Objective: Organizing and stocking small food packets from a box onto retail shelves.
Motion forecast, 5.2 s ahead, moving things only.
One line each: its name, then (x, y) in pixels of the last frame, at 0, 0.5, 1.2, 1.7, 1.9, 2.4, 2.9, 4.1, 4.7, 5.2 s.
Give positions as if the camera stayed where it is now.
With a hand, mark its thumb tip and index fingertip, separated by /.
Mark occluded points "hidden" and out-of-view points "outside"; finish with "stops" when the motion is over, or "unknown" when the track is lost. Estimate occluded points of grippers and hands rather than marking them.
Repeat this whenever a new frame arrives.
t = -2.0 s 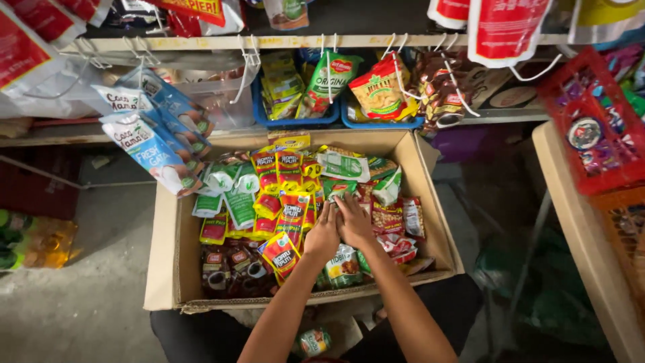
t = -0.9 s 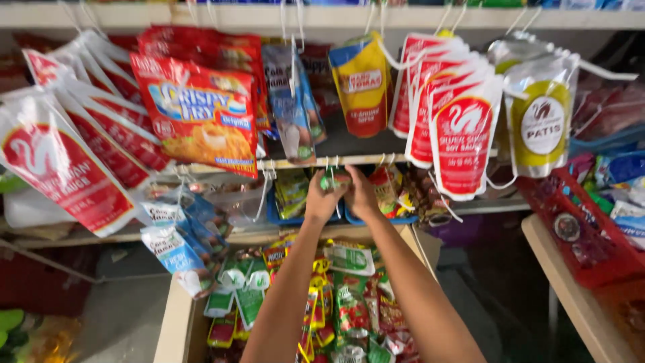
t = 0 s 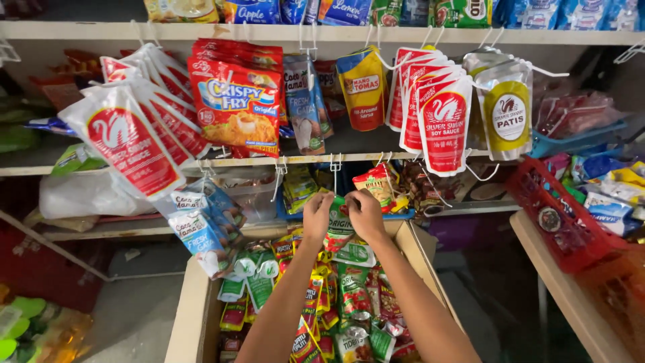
green Del Monte Original sauce pouch: (340, 224) (352, 231) (352, 257) (349, 259) stops
red and yellow Jolly mushroom pouch: (375, 187) (375, 187) (375, 187) (375, 187) (375, 187) (375, 184) (377, 196) (301, 281) (307, 319) (384, 330)
left hand: (331, 194)/(333, 201) (346, 234)/(343, 231) (351, 271)/(344, 252) (349, 286)/(347, 265) (349, 284)/(346, 269) (364, 193)/(358, 183) (373, 201)/(369, 195) (291, 286)/(278, 267) (299, 329)/(285, 300) (377, 346)/(359, 303)
right hand: (348, 199)/(347, 198) (362, 207)/(360, 205) (354, 266)/(366, 250) (351, 273)/(356, 257) (355, 267)/(359, 253) (389, 189)/(397, 177) (395, 187)/(398, 185) (315, 280)/(320, 267) (317, 322)/(325, 305) (385, 337)/(396, 310)

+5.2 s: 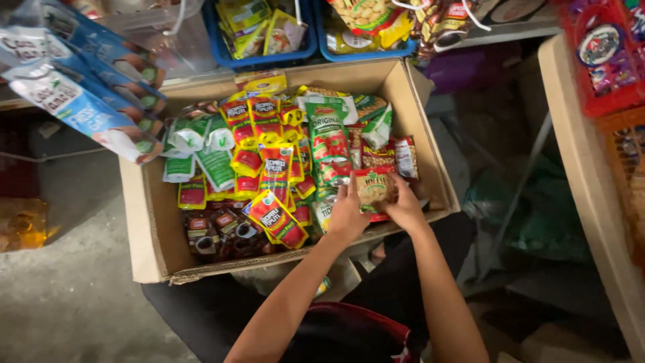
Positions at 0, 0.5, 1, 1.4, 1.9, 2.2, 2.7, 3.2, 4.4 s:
red and yellow Jolly mushroom pouch: (365, 12) (365, 12) (365, 12) (365, 12) outside outside (370, 53) (375, 156) (377, 165)
left hand: (368, 212)/(348, 171) (361, 214)/(363, 198) (374, 177)/(369, 168) (342, 13)/(325, 11) outside/(315, 1) (345, 15)/(328, 13) (365, 56)/(362, 45) (370, 160)/(361, 134) (336, 78)/(328, 65)
right hand: (375, 201)/(388, 174) (374, 218)/(379, 186) (378, 174)/(380, 152) (389, 34)/outside (378, 5)/outside outside (395, 39)/(397, 38) (377, 154)/(392, 130) (364, 53)/(377, 26)

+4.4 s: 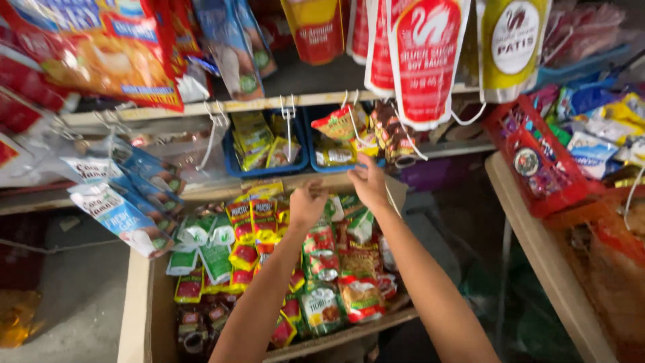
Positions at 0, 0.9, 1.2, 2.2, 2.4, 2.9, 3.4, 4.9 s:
red and yellow Jolly mushroom pouch: (340, 123) (352, 127) (355, 158) (364, 213) (359, 243) (354, 257) (366, 249) (366, 249)
brown coffee sachet: (396, 141) (396, 141) (396, 141) (396, 141) (396, 141) (396, 141) (396, 141) (361, 223)
left hand: (326, 190)/(320, 180) (341, 140)/(330, 131) (343, 151)/(337, 155) (357, 205)/(355, 200) (355, 247)/(346, 230) (351, 280)/(353, 265) (371, 238)/(371, 224) (352, 234)/(350, 211)
right hand: (349, 171)/(359, 152) (360, 120)/(364, 117) (367, 145)/(367, 144) (378, 195)/(382, 185) (365, 240)/(376, 223) (356, 261)/(359, 249) (392, 202)/(396, 192) (364, 230)/(368, 212)

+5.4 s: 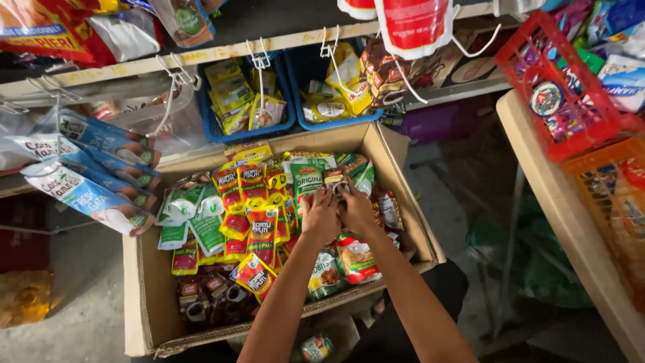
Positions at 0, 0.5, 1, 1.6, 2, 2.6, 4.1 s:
brown coffee sachet: hidden hidden (390, 95) (406, 133) (344, 154) (326, 184) (330, 168)
left hand: (336, 220)/(333, 193) (357, 147)/(354, 142) (362, 90)/(372, 89) (396, 148)/(387, 117) (334, 165)/(326, 137) (324, 203)/(321, 177) (387, 120)/(383, 90)
right hand: (340, 204)/(339, 183) (395, 126)/(401, 110) (411, 85)/(402, 75) (420, 134)/(425, 124) (344, 172)/(360, 139) (325, 190)/(331, 174) (406, 114)/(413, 87)

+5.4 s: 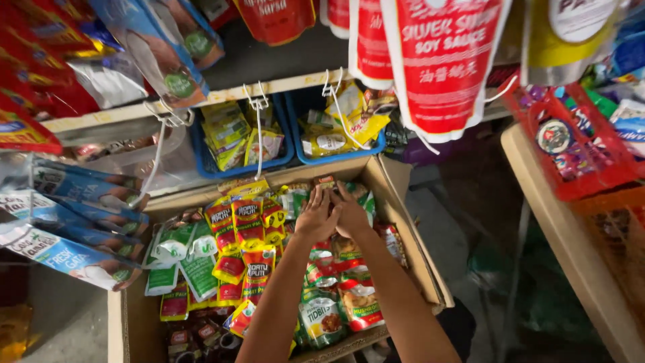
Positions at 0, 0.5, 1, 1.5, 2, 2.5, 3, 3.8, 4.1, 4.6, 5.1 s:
brown coffee sachet: hidden hidden hidden (418, 132) (433, 159) (382, 207) (368, 196) (356, 216) stops
blue Coco Mama pouch: (66, 256) (66, 256) (66, 256) (66, 256) (66, 256) (66, 256) (66, 256) (66, 256) (75, 256) (41, 296) (55, 331)
left hand: (341, 206)/(325, 186) (348, 196)/(333, 179) (371, 103)/(363, 93) (410, 125)/(401, 114) (432, 171)/(412, 148) (377, 224)/(365, 202) (366, 233)/(363, 207) (192, 284)/(184, 277) (96, 254)/(38, 260) (68, 289)/(6, 280) (83, 321)/(19, 306)
right hand: (329, 213)/(327, 188) (371, 174)/(366, 178) (409, 101)/(407, 86) (437, 114)/(424, 107) (460, 161)/(455, 146) (383, 225)/(396, 196) (367, 217)/(363, 194) (240, 238)/(236, 225) (112, 245)/(107, 213) (74, 257)/(78, 242) (91, 296)/(90, 269)

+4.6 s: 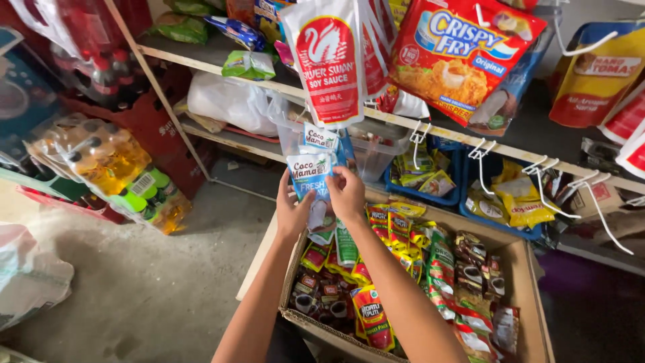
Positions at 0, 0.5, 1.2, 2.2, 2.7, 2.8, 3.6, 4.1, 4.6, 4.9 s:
blue Coco Mama pouch: (312, 187) (317, 208) (342, 283) (331, 291) stops
blue Coco Mama pouch: hidden (332, 168) (332, 168) (328, 173) (306, 187) (304, 189) (319, 275) (314, 284) stops
left hand: (314, 192)/(291, 168) (314, 215)/(291, 185) (332, 304)/(321, 266) (322, 179)/(307, 165) (302, 184)/(289, 171) (301, 185)/(285, 171) (311, 277)/(305, 250) (308, 309)/(308, 288) (316, 200)/(306, 189) (316, 169)/(294, 156)
right hand: (326, 177)/(330, 171) (330, 204)/(335, 189) (347, 301)/(348, 285) (338, 180)/(346, 164) (326, 171)/(329, 169) (328, 173)/(330, 170) (322, 290)/(341, 260) (319, 311)/(318, 280) (330, 200)/(337, 185) (329, 171)/(335, 158)

